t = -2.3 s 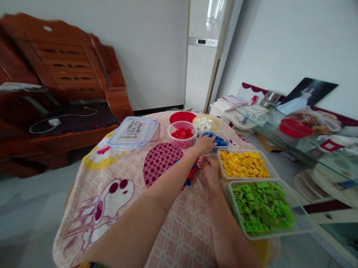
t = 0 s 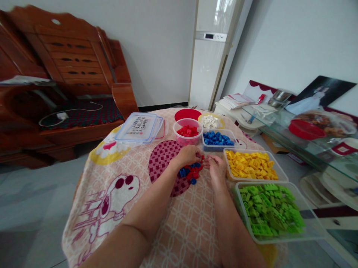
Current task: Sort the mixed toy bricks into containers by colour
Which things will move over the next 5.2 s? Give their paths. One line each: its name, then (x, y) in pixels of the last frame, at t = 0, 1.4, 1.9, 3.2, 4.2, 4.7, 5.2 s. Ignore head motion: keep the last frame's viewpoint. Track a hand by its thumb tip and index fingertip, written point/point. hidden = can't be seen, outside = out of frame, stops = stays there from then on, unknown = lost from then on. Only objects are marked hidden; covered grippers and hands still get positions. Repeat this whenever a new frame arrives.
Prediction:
left hand: (200, 161)/(201, 159) (198, 158)/(199, 155) (200, 152)/(202, 150) unknown

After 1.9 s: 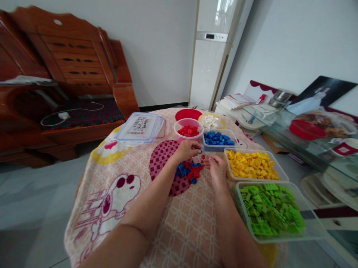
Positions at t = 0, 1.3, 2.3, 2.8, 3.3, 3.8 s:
right hand: (209, 157)/(206, 156) (209, 157)/(206, 157) (209, 158)/(206, 157) (209, 158)/(206, 157) (209, 157)/(206, 157) (199, 158)/(196, 156)

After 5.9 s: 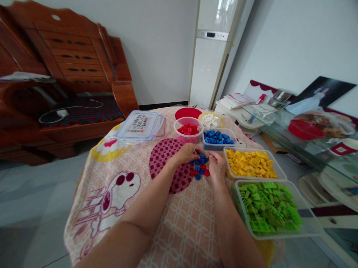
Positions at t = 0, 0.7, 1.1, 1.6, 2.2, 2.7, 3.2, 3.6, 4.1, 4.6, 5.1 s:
left hand: (198, 158)/(204, 155) (204, 141)/(205, 136) (200, 147)/(203, 144) (194, 159)/(197, 158) (195, 157)/(198, 158) (205, 142)/(203, 142) (209, 142)/(210, 135) (212, 143)/(212, 130) (207, 146)/(210, 143) (201, 143)/(206, 140) (200, 157)/(202, 155)

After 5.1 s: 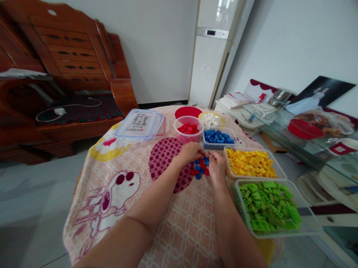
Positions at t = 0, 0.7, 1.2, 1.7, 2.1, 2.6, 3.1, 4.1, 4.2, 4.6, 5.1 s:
small blue toy brick: (206, 162) (206, 162) (206, 162) (207, 161) (207, 160) (208, 144) hidden hidden hidden hidden hidden
left hand: (200, 156)/(203, 155) (204, 146)/(204, 144) (205, 143)/(207, 137) (208, 162)/(212, 161) (208, 163)/(211, 162) (210, 146)/(208, 143) (205, 144)/(206, 140) (208, 150)/(209, 148) (208, 146)/(208, 143) (206, 142)/(206, 135) (197, 159)/(197, 158)
right hand: (210, 156)/(206, 151) (210, 155)/(206, 151) (209, 156)/(206, 152) (217, 152)/(210, 149) stops

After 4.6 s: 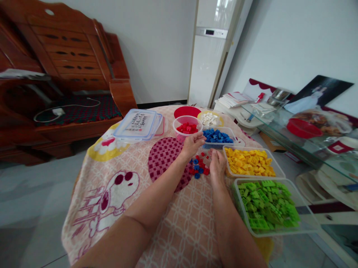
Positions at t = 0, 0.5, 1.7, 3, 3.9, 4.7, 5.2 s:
small blue toy brick: (191, 162) (191, 162) (191, 162) (191, 162) (198, 150) (206, 137) hidden
left hand: (205, 142)/(205, 134) (196, 159)/(196, 157) (195, 163)/(196, 160) (197, 147)/(199, 147) (198, 152)/(200, 150) (207, 146)/(210, 133) (202, 147)/(204, 146)

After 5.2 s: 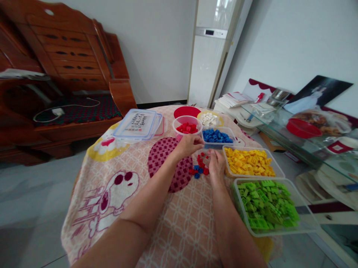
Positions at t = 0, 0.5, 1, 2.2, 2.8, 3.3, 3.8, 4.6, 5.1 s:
pile of red and blue toy bricks: (199, 168) (199, 168) (199, 168) (199, 168) (196, 170) (197, 165) (196, 161) stops
small blue toy brick: (196, 167) (197, 168) (198, 165) (208, 138) hidden hidden hidden hidden hidden
small blue toy brick: (197, 176) (197, 176) (197, 176) (197, 176) (197, 176) (197, 167) (193, 160) stops
small blue toy brick: (200, 170) (200, 170) (200, 170) (200, 170) (200, 172) (202, 165) (198, 157) (200, 146) (207, 137)
left hand: (202, 147)/(204, 146) (201, 172)/(197, 169) (198, 172)/(198, 170) (209, 145)/(210, 138) (199, 146)/(202, 144) (198, 148)/(201, 147) (197, 155)/(201, 153) (200, 148)/(200, 147) (207, 142)/(207, 134)
right hand: (212, 151)/(206, 152) (212, 151)/(206, 152) (213, 152)/(206, 151) (212, 151)/(206, 151) (200, 161)/(204, 154) (198, 170)/(198, 160) (203, 153)/(201, 155) (210, 152)/(205, 157) (209, 152)/(205, 157)

